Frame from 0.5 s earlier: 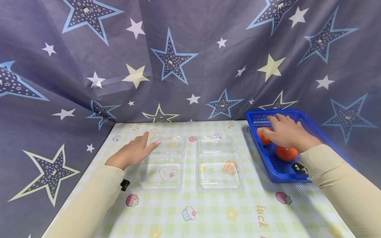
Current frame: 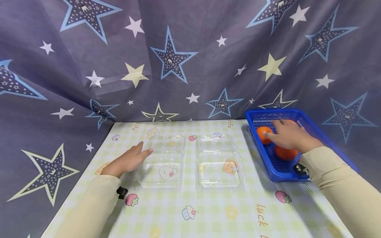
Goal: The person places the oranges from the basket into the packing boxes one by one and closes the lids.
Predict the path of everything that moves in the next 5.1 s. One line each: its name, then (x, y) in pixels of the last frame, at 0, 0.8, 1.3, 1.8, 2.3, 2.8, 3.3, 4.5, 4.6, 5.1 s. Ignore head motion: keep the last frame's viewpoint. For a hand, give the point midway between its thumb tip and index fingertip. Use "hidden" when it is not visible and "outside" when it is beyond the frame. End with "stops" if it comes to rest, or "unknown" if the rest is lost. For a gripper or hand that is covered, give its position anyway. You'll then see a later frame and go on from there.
orange: (286, 151) (286, 151) (286, 151) (286, 151) (286, 150) (284, 147) (283, 143) (282, 133) (282, 132) (279, 130)
left hand: (143, 144) (142, 160) (139, 163) (137, 165) stops
right hand: (262, 127) (266, 131) (269, 141) (271, 148) (272, 150) (270, 147) (269, 142) (270, 131) (270, 130) (266, 128)

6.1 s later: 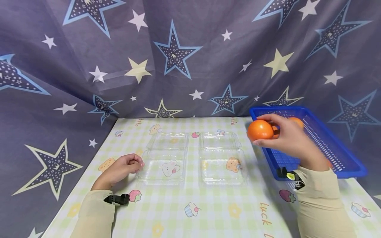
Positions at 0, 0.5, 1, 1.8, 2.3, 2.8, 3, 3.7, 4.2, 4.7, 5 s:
orange: (260, 132) (247, 136) (242, 138) (221, 145) (208, 148) (198, 151) (194, 153) (180, 157) (172, 158) (167, 160) (163, 163)
right hand: (249, 131) (238, 136) (232, 137) (214, 145) (202, 148) (193, 151) (189, 153) (175, 157) (168, 158) (161, 160) (158, 162)

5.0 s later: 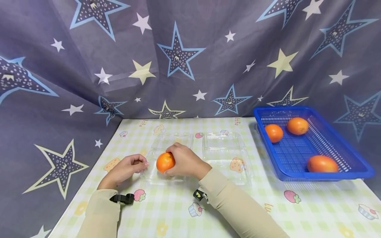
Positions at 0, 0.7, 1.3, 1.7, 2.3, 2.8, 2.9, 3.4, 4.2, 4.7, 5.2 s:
orange: (166, 163) (162, 165) (158, 166) stops
right hand: (162, 162) (158, 164) (153, 165) (152, 167) (153, 166) (157, 162) (158, 161) (169, 153) (185, 145) (197, 139) (208, 134)

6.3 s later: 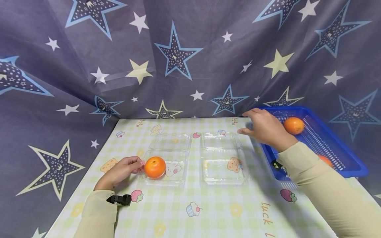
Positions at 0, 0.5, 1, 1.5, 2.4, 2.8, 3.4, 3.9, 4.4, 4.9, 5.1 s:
orange: (270, 133) (270, 133) (270, 133) (270, 133) (270, 134) (274, 140) (276, 145) (277, 142) (278, 138) (281, 135) (284, 133)
right hand: (235, 123) (245, 119) (253, 120) (258, 124) (260, 133) (259, 138) (262, 145) (262, 141) (263, 136) (267, 133) (268, 132)

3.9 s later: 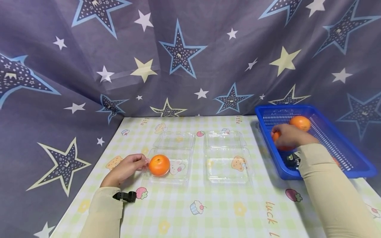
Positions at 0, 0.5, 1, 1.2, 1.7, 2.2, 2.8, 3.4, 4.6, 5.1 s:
orange: (282, 141) (284, 137) (287, 134) (289, 132) (291, 128) (293, 123) (285, 121) (275, 124) (252, 129) (239, 135)
right hand: (267, 140) (268, 135) (272, 132) (273, 131) (277, 124) (281, 118) (274, 118) (261, 121) (240, 126) (228, 134)

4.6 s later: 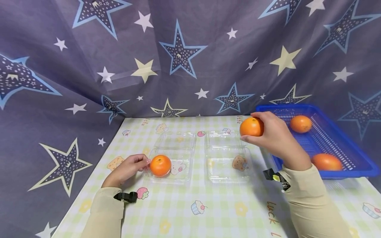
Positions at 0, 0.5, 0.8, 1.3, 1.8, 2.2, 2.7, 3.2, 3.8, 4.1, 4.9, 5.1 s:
orange: (252, 128) (239, 135) (235, 136) (225, 142) (216, 149) (206, 153) (199, 158) (192, 158) (185, 161) (183, 163) stops
right hand: (241, 126) (228, 133) (224, 136) (215, 142) (206, 149) (198, 153) (192, 157) (185, 157) (177, 161) (176, 163) stops

